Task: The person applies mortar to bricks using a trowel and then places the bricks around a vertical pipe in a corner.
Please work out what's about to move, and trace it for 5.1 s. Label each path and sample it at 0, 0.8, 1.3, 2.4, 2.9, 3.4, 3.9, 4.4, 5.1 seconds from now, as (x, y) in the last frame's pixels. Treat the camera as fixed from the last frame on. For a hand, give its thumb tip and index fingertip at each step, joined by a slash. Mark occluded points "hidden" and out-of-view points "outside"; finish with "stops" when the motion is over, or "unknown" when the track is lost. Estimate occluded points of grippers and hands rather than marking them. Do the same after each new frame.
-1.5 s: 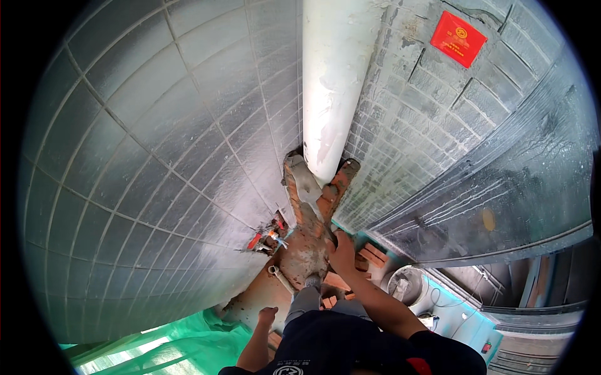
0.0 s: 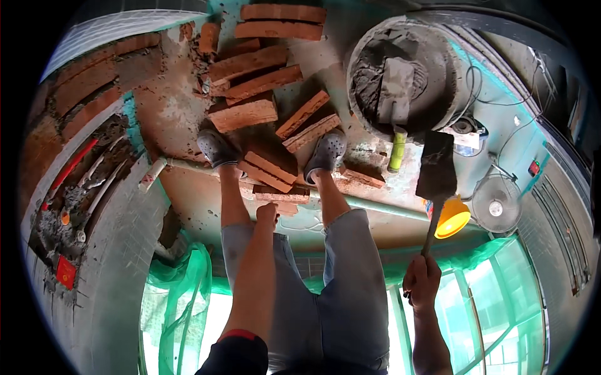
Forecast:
steel brick trowel: (437, 187) (392, 95) (415, 113) hidden hidden hidden hidden (458, 179) (403, 88)
red clay brick: (281, 193) (298, 213) (251, 239) hidden hidden hidden hidden hidden outside
left hand: (275, 204)/(277, 207) (293, 221)/(300, 214) (242, 269)/(257, 221) unknown
right hand: (418, 255)/(414, 269) (408, 133)/(412, 143) (436, 153)/(431, 172) unknown

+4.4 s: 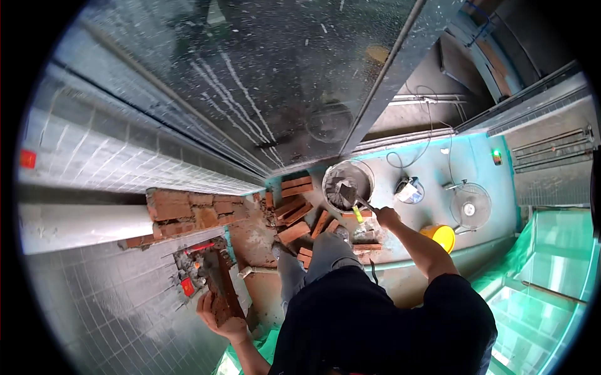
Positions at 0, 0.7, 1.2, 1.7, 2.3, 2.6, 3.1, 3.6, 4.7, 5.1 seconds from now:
steel brick trowel: (356, 199) (351, 191) (325, 200) (245, 248) (256, 250) (260, 233) (280, 230) (273, 239) (219, 246) (169, 244)
red clay brick: (222, 286) (278, 260) (259, 262) (210, 281) (174, 289) (124, 271) (96, 242) (95, 237) (89, 247) (93, 243)
left hand: (229, 300)/(209, 295) (283, 276)/(274, 269) (261, 277)/(248, 264) (216, 288)/(190, 281) (184, 290)/(164, 290) (132, 271)/(125, 276) (103, 239)/(99, 249) (105, 235)/(100, 247) (91, 251)/(74, 249) (98, 247)/(79, 243)
right hand: (374, 211)/(378, 215) (355, 198)/(357, 206) (353, 213)/(355, 224) (301, 246)/(299, 240) (295, 249)/(293, 240) (310, 250)/(314, 247) (326, 249)/(332, 251) (315, 254)/(324, 254) (260, 257)/(272, 261) (214, 261)/(209, 250)

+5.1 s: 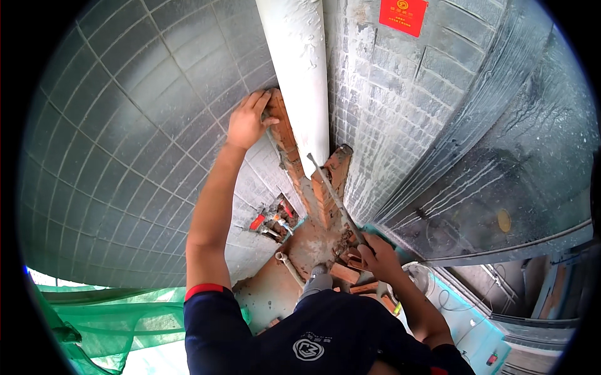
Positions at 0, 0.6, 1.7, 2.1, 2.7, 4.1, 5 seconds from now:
steel brick trowel: (336, 199) (300, 179) (306, 112) (310, 128) (304, 196) (283, 114) (382, 281)
left hand: (276, 120)/(268, 93) (275, 121)/(268, 94) (277, 118)/(265, 98) (276, 120)/(266, 100) (277, 119)/(270, 101) (253, 195)/(253, 204) (279, 273)/(274, 281)
right hand: (362, 248)/(359, 237) (329, 219)/(330, 204) (343, 164)/(337, 142) (347, 182)/(342, 162) (330, 234)/(334, 230) (315, 188)/(318, 191) (382, 300)/(379, 308)

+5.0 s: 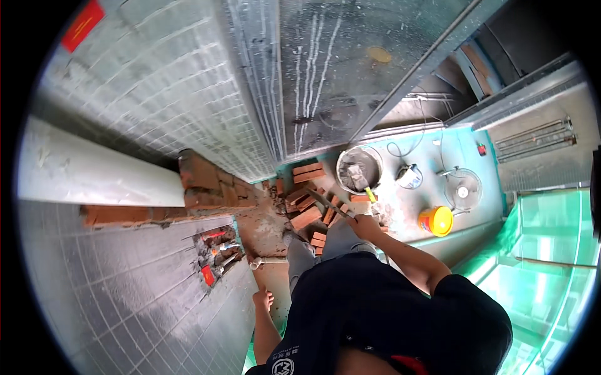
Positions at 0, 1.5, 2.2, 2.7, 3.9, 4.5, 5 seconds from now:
steel brick trowel: (329, 205) (357, 182) (380, 189) (370, 188) (146, 213) (133, 213) (242, 194)
red clay brick: hidden (332, 249) (333, 274) (334, 267) (284, 315) (280, 302) (272, 296)
left hand: (264, 283)/(269, 292) (314, 254)/(315, 258) (333, 272)/(332, 274) (333, 268)/(329, 269) (284, 308)/(275, 312) (279, 292)/(280, 296) (268, 291)/(271, 294)
right hand: (346, 218)/(352, 224) (373, 185)/(380, 193) (385, 198)/(386, 208) (383, 202)/(381, 214) (224, 250)/(228, 248) (184, 237)/(180, 220) (274, 227)/(277, 225)

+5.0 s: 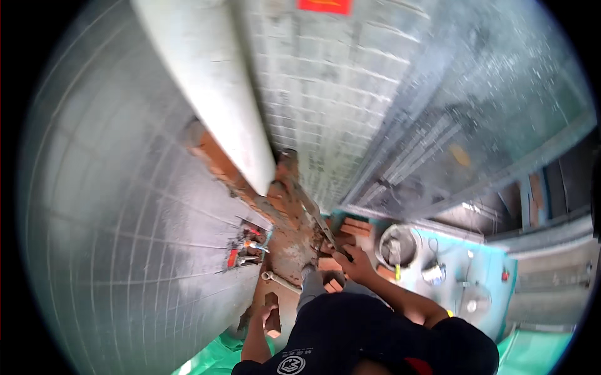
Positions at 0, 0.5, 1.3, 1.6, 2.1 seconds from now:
steel brick trowel: (317, 217) (404, 260) (393, 247) (401, 245) (358, 232)
red clay brick: (272, 314) (323, 265) (357, 270) (351, 272) (345, 273)
left hand: (271, 307)/(271, 311) (311, 280)/(309, 277) (333, 266)/(334, 270) (327, 263)/(335, 263) (314, 263)/(336, 252)
right hand: (330, 256)/(331, 256) (406, 279)/(401, 289) (390, 256)/(385, 263) (405, 267)/(400, 276) (386, 261)/(385, 266)

